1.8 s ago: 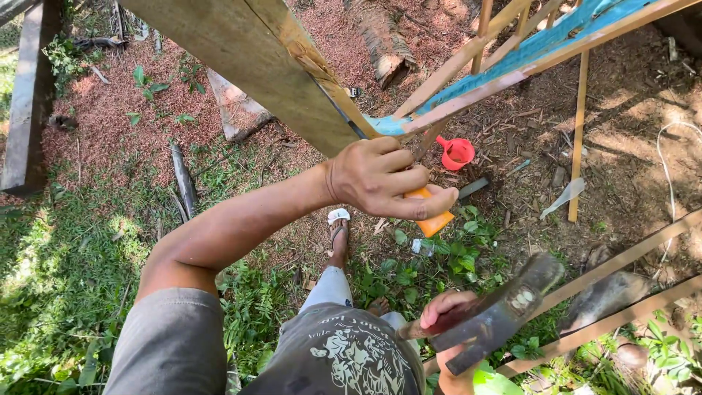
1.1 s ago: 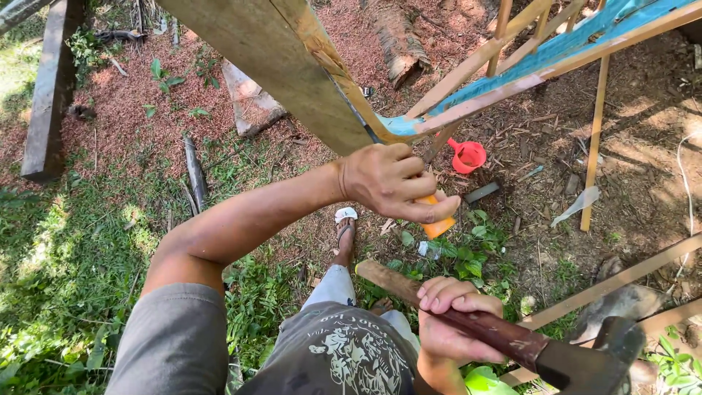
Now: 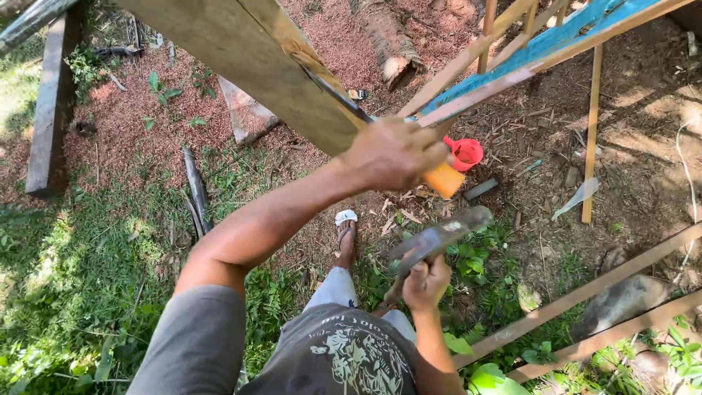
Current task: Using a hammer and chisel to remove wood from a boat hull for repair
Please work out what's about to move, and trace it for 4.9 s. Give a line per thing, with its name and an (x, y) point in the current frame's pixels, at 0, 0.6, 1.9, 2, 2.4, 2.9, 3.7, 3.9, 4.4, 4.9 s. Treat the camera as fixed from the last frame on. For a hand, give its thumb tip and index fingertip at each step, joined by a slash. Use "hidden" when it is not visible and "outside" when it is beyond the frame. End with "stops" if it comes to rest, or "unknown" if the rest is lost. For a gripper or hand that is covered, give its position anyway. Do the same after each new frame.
chisel with orange handle: (382, 133) (379, 155) (358, 133) (369, 157) (374, 159) (368, 160) (371, 158) (361, 152) (379, 144) (361, 157)
claw hammer with dark red wooden handle: (420, 261) (454, 282) (444, 276) (447, 273) (445, 278) (456, 289) (454, 321) (416, 255) (424, 252) (448, 287)
left hand: (432, 160)/(430, 161) (450, 190)/(412, 188) (412, 166)/(391, 166) (422, 199)/(411, 194) (421, 192)/(408, 193) (419, 192)/(402, 194) (413, 188)/(402, 190) (406, 188)/(396, 187) (424, 175)/(414, 182) (406, 197)/(396, 195)
right hand: (419, 266)/(403, 260) (444, 286)/(431, 276) (442, 276)/(410, 289) (448, 276)/(415, 288) (449, 277)/(418, 285) (459, 290)/(438, 282) (439, 335)/(423, 281) (414, 272)/(393, 265) (417, 248)/(399, 264) (453, 276)/(424, 277)

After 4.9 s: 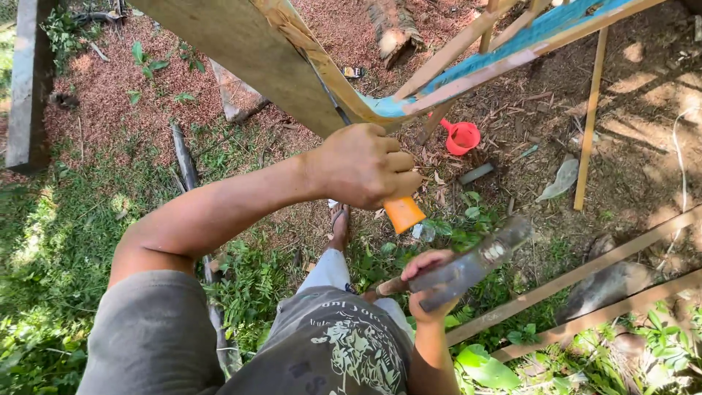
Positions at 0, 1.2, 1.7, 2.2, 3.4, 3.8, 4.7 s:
chisel with orange handle: (359, 140) (348, 154) (349, 151) (352, 147) (372, 155) (355, 149) (374, 160)
claw hammer with dark red wooden handle: (444, 276) (469, 325) (470, 327) (377, 246) (406, 255) (430, 275) (419, 266)
left hand: (405, 185)/(394, 183) (398, 202)/(377, 199) (402, 199)/(377, 195) (389, 190)/(377, 186) (414, 206)/(396, 199) (409, 191)/(395, 186) (404, 192)/(398, 193)
right hand: (450, 266)/(420, 266) (445, 333)/(425, 290) (447, 336)/(427, 291) (366, 264)/(373, 252) (406, 253)/(391, 260) (441, 271)/(431, 257) (419, 266)/(407, 272)

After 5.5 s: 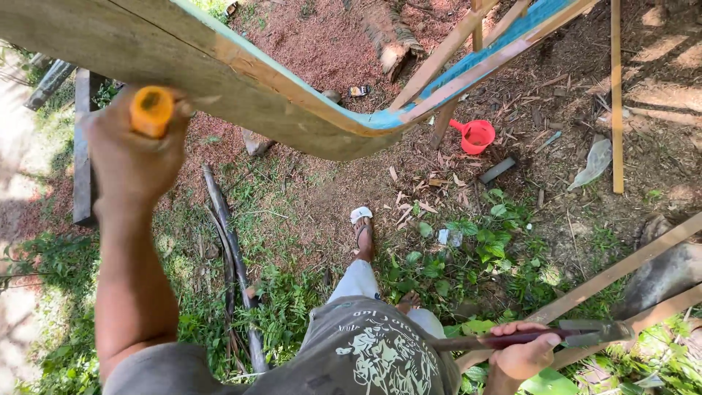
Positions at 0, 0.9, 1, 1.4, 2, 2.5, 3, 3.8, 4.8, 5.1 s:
chisel with orange handle: (159, 115) (244, 184) (249, 182) (273, 171) (342, 139) (355, 134) (354, 127) (351, 137) (348, 135) (345, 136)
claw hammer with dark red wooden handle: (537, 337) (468, 189) (458, 159) (424, 106) (462, 132) (504, 188) (497, 211) (455, 217) (479, 219) (428, 192)
left hand: (199, 106)/(191, 108) (271, 180)/(270, 191) (273, 197)/(291, 203) (274, 174)/(269, 177) (415, 145)/(391, 161) (420, 152)/(395, 163) (421, 143)/(394, 155) (414, 157)/(392, 161) (412, 153)/(394, 160) (407, 155)/(391, 160)
right hand: (554, 342)/(521, 327) (446, 191)/(451, 195) (436, 167)/(441, 171) (400, 121)/(406, 124) (445, 152)/(446, 151) (482, 197)/(482, 200) (471, 209)/(472, 214) (438, 216)/(439, 202) (474, 217)/(461, 206) (432, 197)/(431, 186)

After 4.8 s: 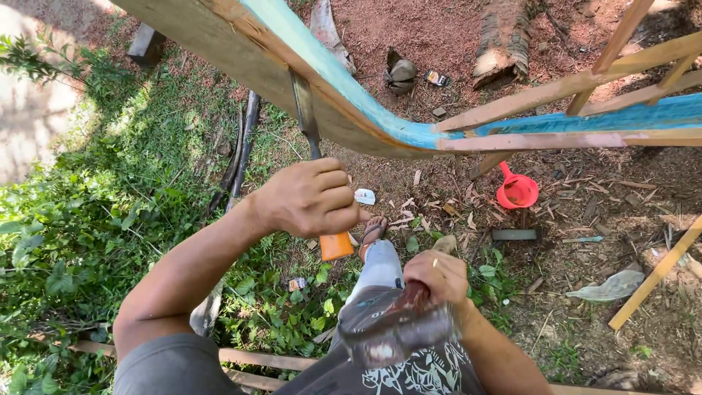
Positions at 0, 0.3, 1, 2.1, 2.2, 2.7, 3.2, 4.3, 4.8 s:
chisel with orange handle: (317, 160) (313, 160) (324, 180) (383, 96) (413, 79) (419, 88) (414, 85) (419, 72) (413, 71)
claw hammer with dark red wooden handle: (408, 307) (380, 252) (511, 254) (503, 158) (536, 179) (584, 118) (609, 114) (534, 105) (539, 99)
left hand: (370, 217)/(350, 211) (363, 216)/(347, 210) (353, 191)/(355, 186) (423, 74)/(422, 77) (464, 48)/(464, 60) (500, 63)/(487, 76) (504, 63)/(490, 75) (503, 48)/(492, 48) (500, 48)/(485, 48)
right hand: (402, 305)/(405, 282) (377, 261)/(389, 247) (500, 249)/(494, 261) (490, 159)/(495, 171) (505, 148)/(516, 169) (598, 106)/(566, 120) (621, 133)/(554, 137) (590, 100)/(525, 112) (574, 100)/(516, 114)

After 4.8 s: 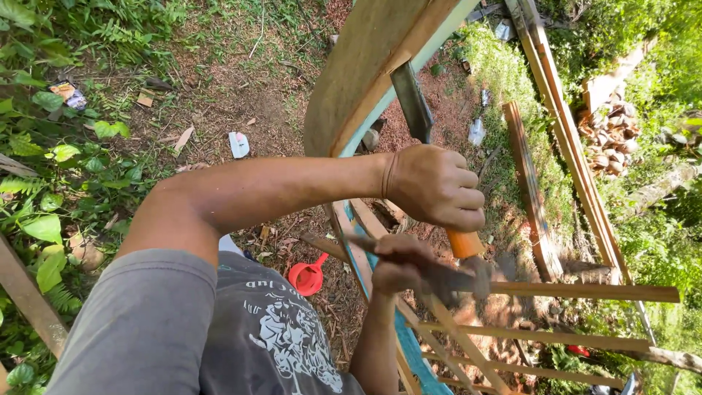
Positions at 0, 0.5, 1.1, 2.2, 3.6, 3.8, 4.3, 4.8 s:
chisel with orange handle: (434, 159) (449, 164) (447, 162) (456, 156) (455, 139) (456, 141) (470, 161) (471, 153)
claw hammer with dark red wooden handle: (422, 267) (474, 306) (477, 305) (460, 317) (465, 284) (444, 255) (483, 309) (497, 330)
left hand: (477, 226)/(472, 214) (505, 236)/(485, 231) (502, 234)/(479, 229) (508, 237)/(502, 226) (513, 211)/(499, 197) (514, 206)/(495, 195) (533, 237)/(500, 231) (533, 223)/(498, 224)
right hand: (432, 292)/(403, 255) (465, 322)/(433, 283) (468, 324)/(433, 286) (472, 353)/(443, 292) (464, 303)/(431, 259) (454, 272)/(413, 246) (476, 331)/(438, 289) (491, 350)/(454, 301)

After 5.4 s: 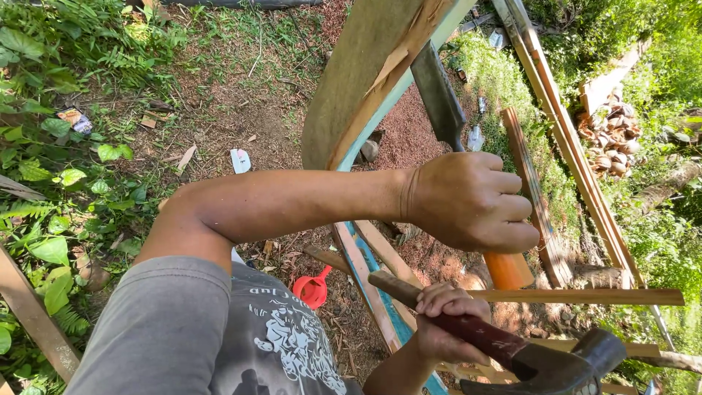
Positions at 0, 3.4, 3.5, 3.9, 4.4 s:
chisel with orange handle: (465, 165) (500, 141) (499, 141) (490, 133) (501, 130)
claw hammer with dark red wooden handle: (494, 341) hidden (472, 358) (517, 282) (550, 339)
left hand: (531, 221)/(505, 229) (576, 220)/(554, 209) (581, 215)/(558, 211) (577, 206)/(572, 195) (593, 184)/(575, 188)

